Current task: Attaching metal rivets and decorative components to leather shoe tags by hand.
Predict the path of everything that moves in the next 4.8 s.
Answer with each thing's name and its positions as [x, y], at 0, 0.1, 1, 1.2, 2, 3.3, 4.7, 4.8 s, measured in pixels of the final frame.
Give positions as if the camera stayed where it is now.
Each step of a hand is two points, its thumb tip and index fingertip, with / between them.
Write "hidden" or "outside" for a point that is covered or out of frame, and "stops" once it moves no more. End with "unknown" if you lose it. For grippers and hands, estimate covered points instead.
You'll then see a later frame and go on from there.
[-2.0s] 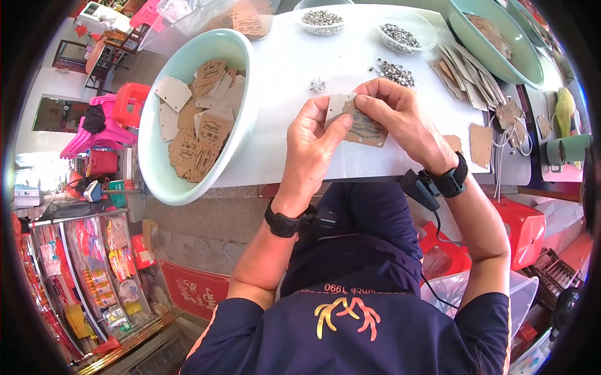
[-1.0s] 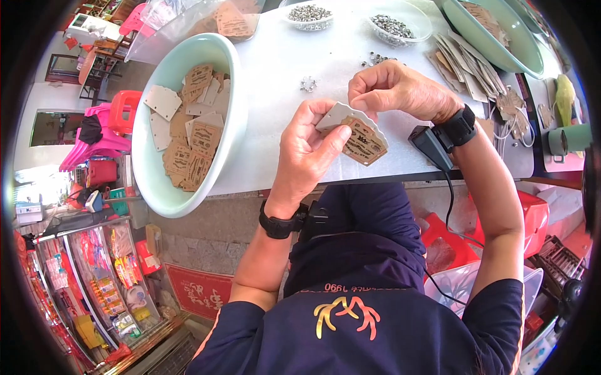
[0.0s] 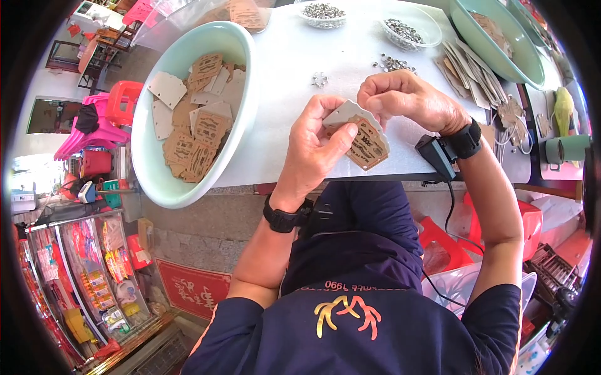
brown printed leather tag with grey backing: [360, 135] [359, 135] [356, 124] [357, 124] [357, 115] [361, 115] [361, 126] [360, 125]
left hand: [353, 128]/[347, 106] [353, 127]/[347, 106] [348, 111]/[352, 94] [346, 106]/[349, 90] [322, 99]/[330, 85] [341, 102]/[347, 89] [332, 107]/[344, 96] [325, 108]/[346, 96]
right hand: [369, 108]/[364, 114] [370, 113]/[364, 116] [365, 99]/[366, 98] [371, 103]/[377, 89] [385, 126]/[390, 114] [385, 121]/[387, 104] [407, 103]/[373, 109] [396, 111]/[370, 118]

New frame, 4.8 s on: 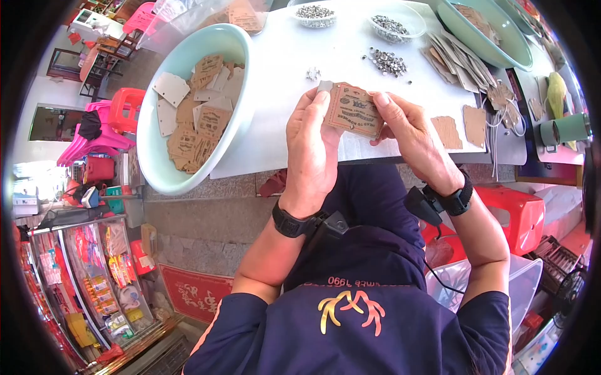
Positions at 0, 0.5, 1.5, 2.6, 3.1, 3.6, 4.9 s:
brown printed leather tag with grey backing: [350, 110] [345, 113] [348, 111] [341, 111] [353, 126] [363, 139] [353, 137]
left hand: [317, 95]/[336, 84] [292, 96]/[328, 85] [337, 103]/[335, 85] [322, 102]/[326, 87] [341, 118]/[340, 104] [362, 131]/[357, 121] [341, 121]/[343, 112]
right hand: [382, 93]/[360, 104] [374, 101]/[370, 126] [376, 105]/[377, 127] [374, 111]/[364, 119] [372, 119]/[368, 112] [379, 131]/[377, 124] [414, 83]/[418, 81]

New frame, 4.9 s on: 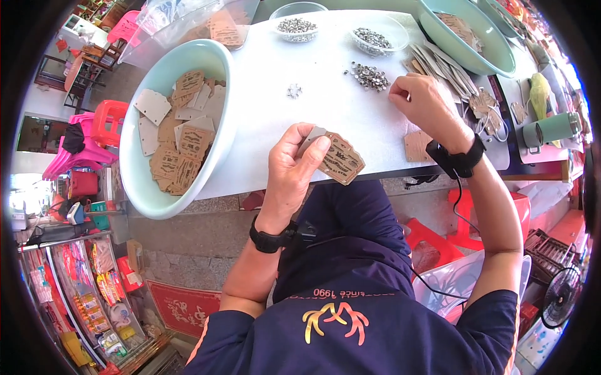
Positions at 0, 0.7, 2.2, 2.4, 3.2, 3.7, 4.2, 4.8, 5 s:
brown printed leather tag with grey backing: [335, 156] [334, 156] [312, 139] [312, 138] [307, 128] stops
small silver rivet: hidden hidden [391, 110] [388, 114] [384, 108] [392, 109] [400, 111] [407, 106] [407, 107]
left hand: [323, 141]/[325, 131] [321, 140]/[323, 130] [308, 121]/[301, 117] [307, 119]/[296, 108] [382, 112]/[378, 110] [390, 115]/[387, 119] [398, 109]/[397, 112] stops
right hand: [396, 96]/[400, 93] [397, 98]/[401, 95] [398, 112]/[388, 113] [396, 117]/[384, 114] [392, 114]/[391, 106] [403, 122]/[405, 116] [407, 115]/[404, 109] [416, 111]/[404, 108] [417, 109]/[404, 106]

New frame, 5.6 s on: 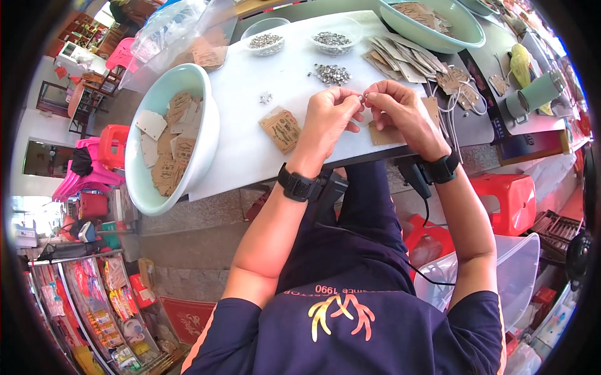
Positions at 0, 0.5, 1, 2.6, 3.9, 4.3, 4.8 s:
brown printed leather tag with grey backing: [281, 129] [281, 129] [281, 129] [282, 128] [294, 129] [294, 134] [295, 134]
small silver rivet: [362, 99] hidden hidden hidden hidden [303, 121] [307, 121]
left hand: [360, 96]/[364, 100] [367, 92]/[369, 96] [362, 93]/[366, 93] [286, 125]/[263, 111] [285, 118]/[283, 113] [296, 124]/[288, 121] [300, 128]/[297, 124]
right hand: [372, 96]/[367, 100] [370, 94]/[371, 89] [374, 92]/[374, 88] [304, 126]/[306, 122] [319, 112]/[318, 107] [313, 125]/[310, 119] [316, 127]/[315, 121]

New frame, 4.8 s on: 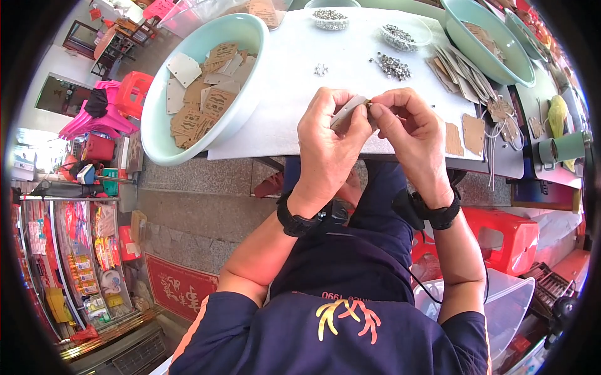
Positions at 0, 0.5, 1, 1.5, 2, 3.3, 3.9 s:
brown printed leather tag with grey backing: [352, 113] [352, 114] [353, 119] [360, 127] [354, 117] [306, 128] [308, 127]
small silver rivet: [368, 103] [369, 104] [363, 100] [357, 97] [351, 93] [299, 103] [303, 104]
left hand: [358, 109]/[355, 103] [360, 111]/[357, 105] [364, 115]/[353, 106] [364, 121]/[356, 110] [341, 102]/[334, 91] [305, 124]/[312, 110] [307, 123]/[318, 114]
right hand: [376, 112]/[376, 105] [375, 113]/[374, 107] [378, 115]/[378, 105] [376, 117]/[374, 114] [379, 120]/[373, 119] [334, 56]/[336, 54] [335, 61]/[343, 60]

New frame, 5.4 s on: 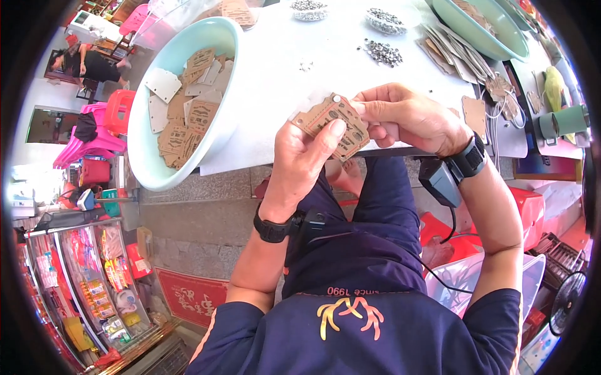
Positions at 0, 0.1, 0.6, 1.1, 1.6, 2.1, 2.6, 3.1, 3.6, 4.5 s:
brown printed leather tag with grey backing: [333, 125] [333, 125] [329, 121] [329, 120] [331, 112] [341, 99] [332, 96] [335, 99] [336, 98] [345, 98]
small silver rivet: [336, 98] [337, 100] [331, 96] [335, 95] [334, 85] [349, 76] [335, 73] [340, 76] [341, 74] [357, 80]
small silver rivet: [431, 90] [431, 90] [431, 90] [431, 90] [431, 90] [431, 90] [431, 90] hidden hidden [370, 103]
left hand: [337, 123]/[343, 104] [339, 125]/[345, 106] [333, 118]/[342, 103] [337, 118]/[342, 102] [339, 111]/[342, 96] [354, 105]/[358, 87] [341, 104]/[343, 83] [345, 106]/[348, 87] [347, 103]/[350, 85] [361, 103]/[363, 87]
right hand: [355, 107]/[348, 119] [357, 109]/[346, 120] [361, 111]/[351, 120] [359, 121]/[353, 119] [360, 112]/[355, 107] [374, 104]/[370, 92] [441, 87]/[442, 87] [436, 92]/[438, 91] [435, 94]/[437, 92] [380, 107]/[381, 103]

